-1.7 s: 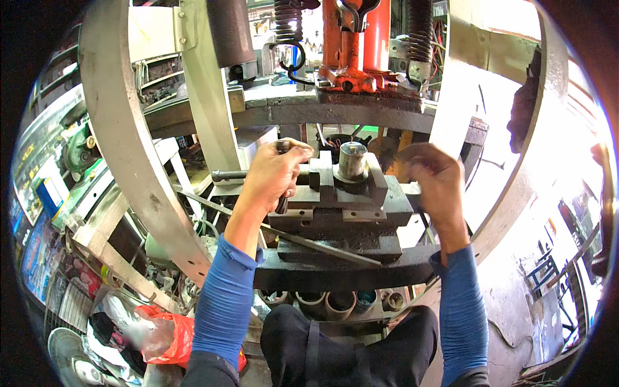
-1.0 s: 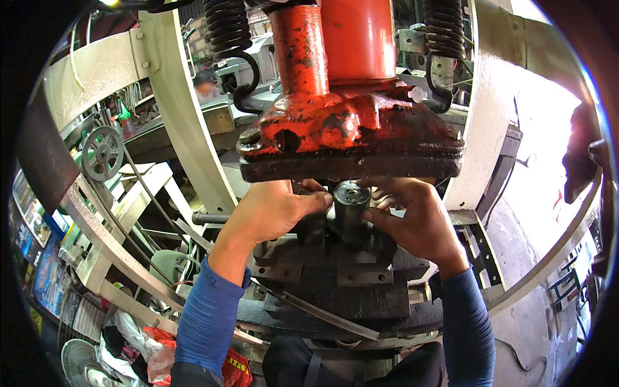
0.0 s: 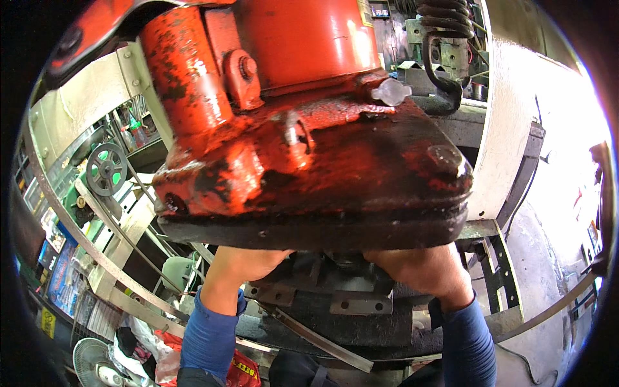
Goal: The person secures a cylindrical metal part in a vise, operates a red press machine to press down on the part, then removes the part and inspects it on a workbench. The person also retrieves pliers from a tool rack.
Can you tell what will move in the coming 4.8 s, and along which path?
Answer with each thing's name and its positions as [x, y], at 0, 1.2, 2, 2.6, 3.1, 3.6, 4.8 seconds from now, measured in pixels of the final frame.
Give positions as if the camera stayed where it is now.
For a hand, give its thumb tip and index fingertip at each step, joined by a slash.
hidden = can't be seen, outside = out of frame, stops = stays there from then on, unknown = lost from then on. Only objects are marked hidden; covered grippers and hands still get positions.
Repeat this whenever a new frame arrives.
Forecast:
cylindrical metal solenoid housing: [346, 257] [348, 236] [348, 229] stops
dark splined steel shaft: hidden hidden hidden [342, 182] [349, 178] [345, 180] [353, 200]
left hand: [300, 240]/[301, 214] [322, 214]/[323, 193] [281, 137]/[291, 126] [315, 110]/[343, 114] [340, 115]/[359, 114] [341, 115]/[352, 129] [352, 104]/[371, 138]
right hand: [365, 246]/[360, 202] [365, 250]/[365, 209] [400, 228]/[406, 180] [432, 229]/[436, 185] [503, 188]/[494, 145] [534, 165]/[514, 120] [410, 55]/[426, 58]

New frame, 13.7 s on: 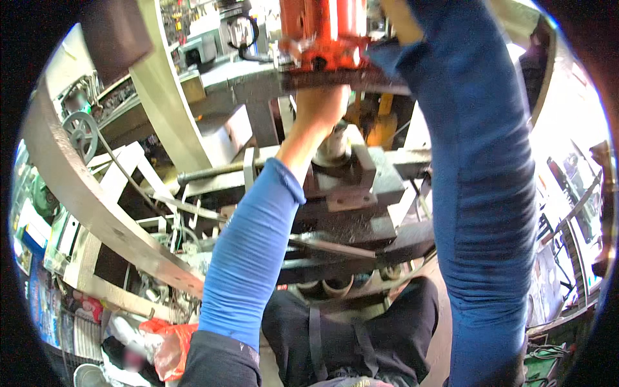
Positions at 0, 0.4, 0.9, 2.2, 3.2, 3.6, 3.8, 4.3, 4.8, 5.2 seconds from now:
cylindrical metal solenoid housing: [334, 145] [334, 145] [334, 145] [334, 145] [355, 177] hidden hidden hidden hidden [569, 89]
dark splined steel shaft: hidden [345, 116] [335, 115] [431, 125] [448, 340] hidden hidden hidden hidden [577, 116]
left hand: [349, 69]/[352, 71] [333, 58]/[334, 80] [341, 67]/[344, 80] [409, 132]/[420, 84] [361, 209]/[336, 163] unknown

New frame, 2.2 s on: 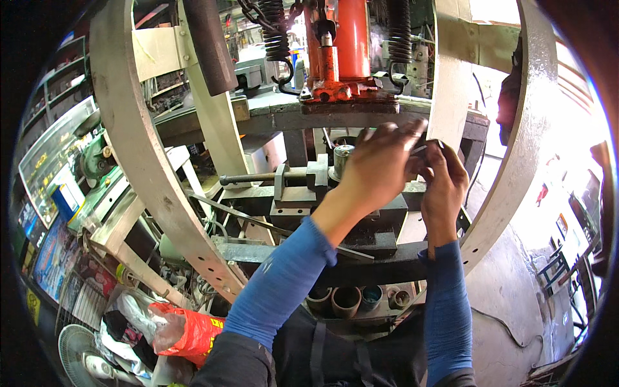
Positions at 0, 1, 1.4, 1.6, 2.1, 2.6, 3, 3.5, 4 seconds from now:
cylindrical metal solenoid housing: [342, 161] [355, 184] hidden hidden hidden hidden [573, 109] [534, 81] [484, 56]
dark splined steel shaft: [422, 151] [431, 344] hidden hidden hidden hidden [582, 139] [546, 102] hidden
left hand: [403, 157]/[410, 117] [359, 214]/[342, 177] unknown
right hand: [436, 148]/[430, 142] [424, 333]/[417, 335] unknown

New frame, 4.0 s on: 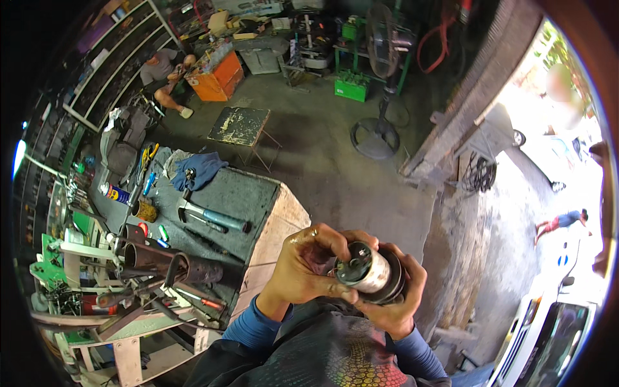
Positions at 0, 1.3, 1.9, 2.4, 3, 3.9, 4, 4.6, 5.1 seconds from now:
cylindrical metal solenoid housing: [369, 272] [193, 119] [169, 113] [160, 125] [152, 142] [171, 161] stops
dark splined steel shaft: hidden [210, 110] [176, 109] [168, 116] [165, 147] [160, 168] stops
left hand: [351, 304]/[339, 257] [206, 110]/[178, 130] [181, 103]/[158, 122] [171, 112]/[151, 135] [163, 133]/[152, 159] [177, 153]/[171, 170] stops
right hand: [347, 295]/[399, 255] [219, 125]/[193, 124] [190, 118]/[165, 130] [182, 128]/[156, 136] [170, 145]/[159, 155] [155, 154]/[152, 153] [158, 154]/[154, 153] [167, 154]/[162, 159] [171, 152]/[167, 157]

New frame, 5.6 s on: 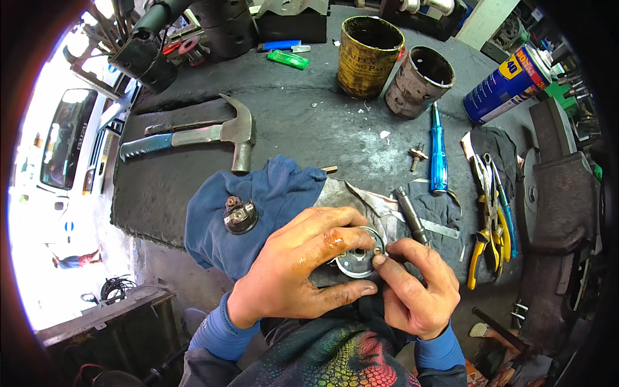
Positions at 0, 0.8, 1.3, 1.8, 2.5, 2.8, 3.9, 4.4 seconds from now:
cylindrical metal solenoid housing: [360, 252] [316, 257] [353, 267] [355, 266] [355, 265] [356, 268] [353, 264] [353, 263]
left hand: [367, 290]/[370, 240] [322, 293]/[299, 254] [361, 292]/[348, 257] [357, 302]/[360, 279] [352, 298]/[364, 276] [347, 300]/[343, 251] [311, 279]/[332, 261] [329, 284]/[334, 244]
right hand: [388, 274]/[379, 259] [348, 295]/[342, 269] [382, 293]/[391, 283] [401, 286]/[382, 264] [411, 275]/[381, 264] [414, 274]/[380, 264] [354, 297]/[367, 237] [351, 297]/[363, 234]

